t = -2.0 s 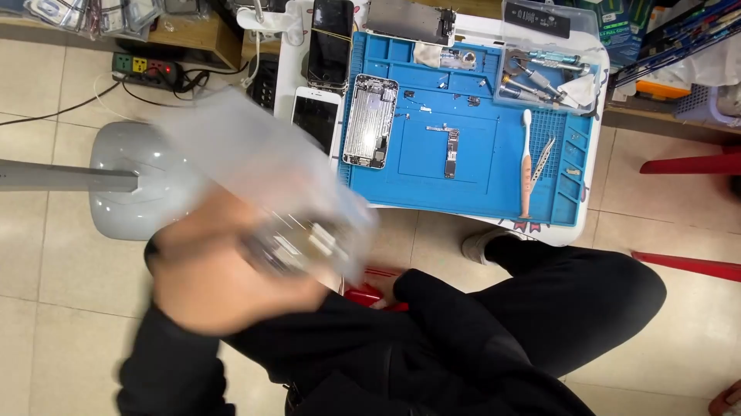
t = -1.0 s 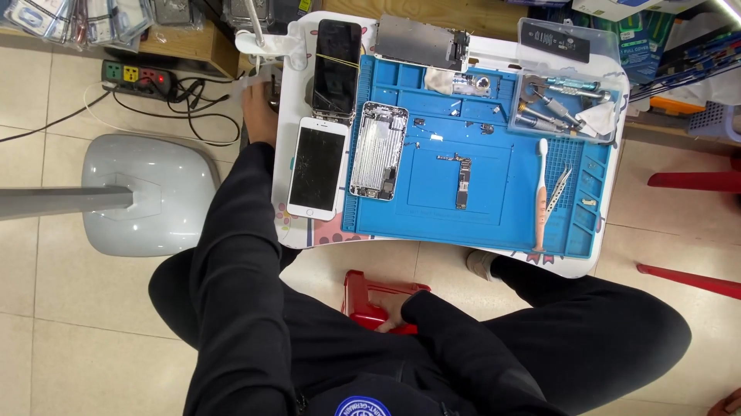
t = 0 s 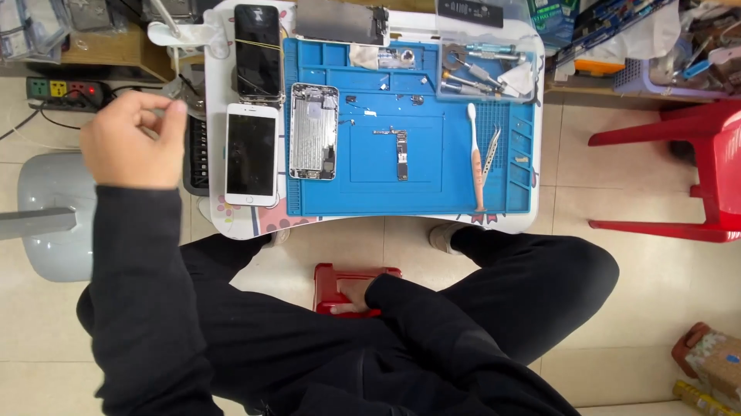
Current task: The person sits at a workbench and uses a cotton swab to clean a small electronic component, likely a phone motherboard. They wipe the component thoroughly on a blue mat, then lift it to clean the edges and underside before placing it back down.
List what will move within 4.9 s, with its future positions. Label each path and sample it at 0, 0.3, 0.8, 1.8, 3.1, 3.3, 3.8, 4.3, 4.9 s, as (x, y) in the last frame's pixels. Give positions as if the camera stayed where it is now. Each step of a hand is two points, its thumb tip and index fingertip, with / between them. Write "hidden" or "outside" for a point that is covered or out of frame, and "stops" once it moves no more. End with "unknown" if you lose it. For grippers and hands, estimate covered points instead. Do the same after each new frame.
white and peach toothbrush: (476, 157) (476, 157) (476, 157) (476, 157) (439, 184) (439, 179) (435, 185) (437, 182) (446, 179)
small red plastic stool: (357, 291) (360, 284) (374, 284) stops
left hand: (188, 114)/(184, 115) (381, 164)/(380, 167) (421, 196)/(416, 194) (397, 200)/(402, 172) (390, 183)/(403, 156) (391, 182)/(399, 162) (394, 189)/(399, 162) (391, 186)/(400, 156) (393, 193)/(399, 154)
right hand: (329, 316)/(343, 304) (333, 311)/(345, 301) (359, 311)/(365, 302) (478, 147)/(488, 140) (435, 178)/(433, 179) (436, 177)/(433, 178) (433, 178)/(429, 180) (432, 176)/(430, 178) (439, 174)/(439, 179)

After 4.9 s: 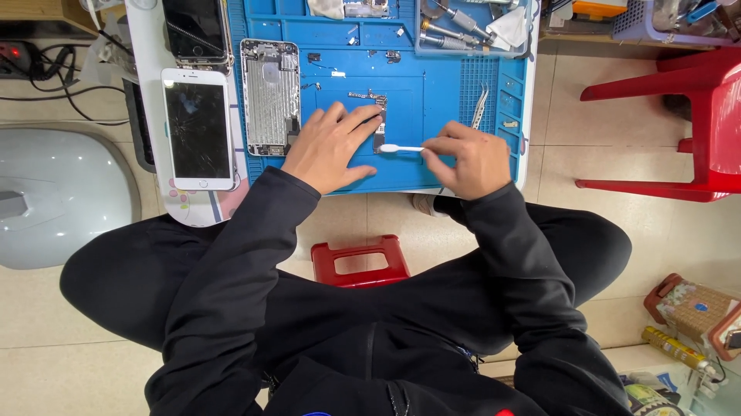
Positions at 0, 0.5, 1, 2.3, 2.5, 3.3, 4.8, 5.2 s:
white and peach toothbrush: (431, 150) (424, 145) (423, 138) (429, 100) stops
left hand: (372, 168)/(378, 124) (374, 165)/(378, 122) (371, 153)/(380, 107) (374, 151)/(374, 94) (376, 152)/(376, 95) (375, 152)/(374, 94) (374, 153)/(377, 100) (376, 152)/(375, 100)
right hand: (422, 146)/(422, 152) (416, 144)/(416, 147) (417, 130)/(416, 135) (421, 99)/(419, 105) stops

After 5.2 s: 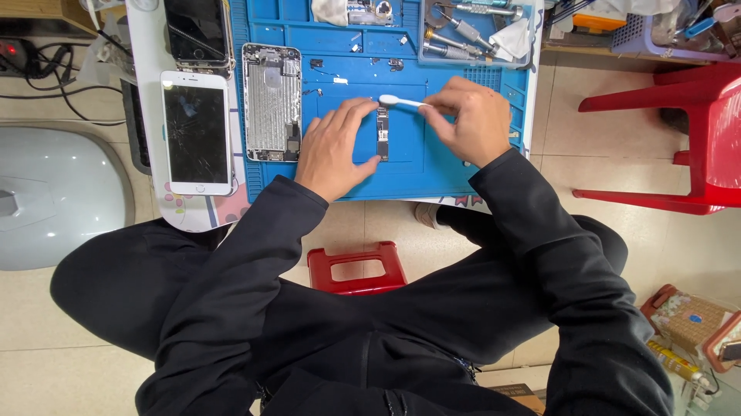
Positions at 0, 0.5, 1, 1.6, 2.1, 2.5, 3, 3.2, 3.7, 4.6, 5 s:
white and peach toothbrush: (431, 107) (415, 115) (401, 110) (402, 111) (410, 104) (407, 105) (403, 111) (406, 112) (407, 114) (403, 112) (413, 104)
left hand: (375, 159)/(376, 107) (377, 158)/(372, 131) (378, 158)/(381, 142) stops
right hand: (424, 105)/(423, 112) (413, 109)/(412, 113) (395, 107)/(395, 110) (397, 107)/(400, 111) (400, 105)/(401, 109) (400, 105)/(400, 108) (400, 103)/(399, 108) (403, 105)/(402, 109) (404, 108)/(402, 112) (398, 106)/(399, 110) (407, 103)/(407, 107)

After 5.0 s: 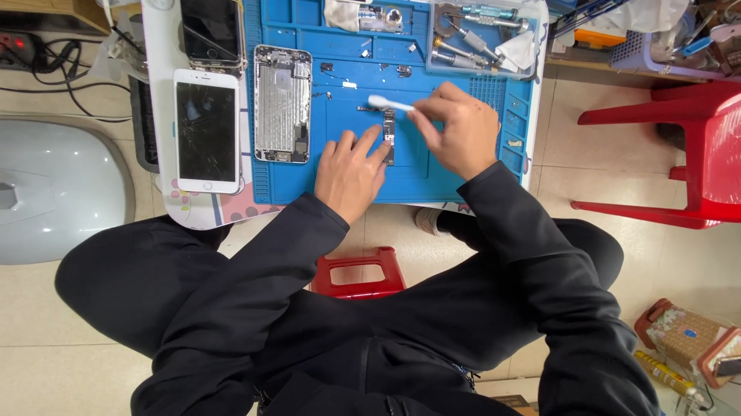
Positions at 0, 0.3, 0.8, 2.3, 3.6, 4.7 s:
white and peach toothbrush: (419, 111) (413, 117) (412, 110) (434, 110) stops
right hand: (414, 110)/(413, 113) (406, 112)/(407, 116) (403, 107)/(403, 112) (428, 111)/(424, 114) (430, 116)/(430, 119) (430, 116)/(427, 120)

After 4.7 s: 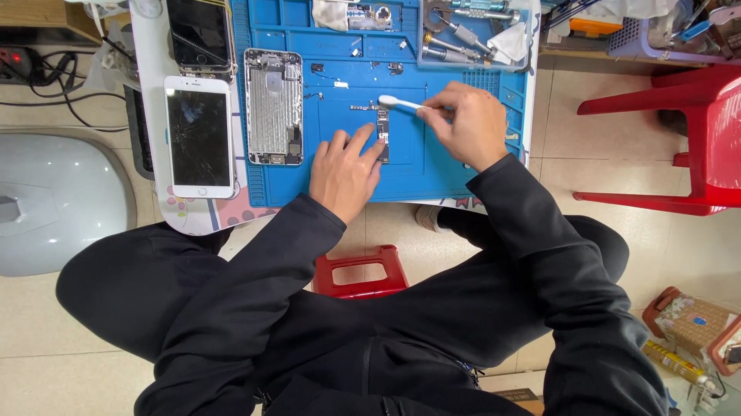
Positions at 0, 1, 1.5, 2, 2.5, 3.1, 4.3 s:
white and peach toothbrush: (430, 110) (424, 117) (425, 125) (424, 121) (424, 121) (429, 110) (427, 109)

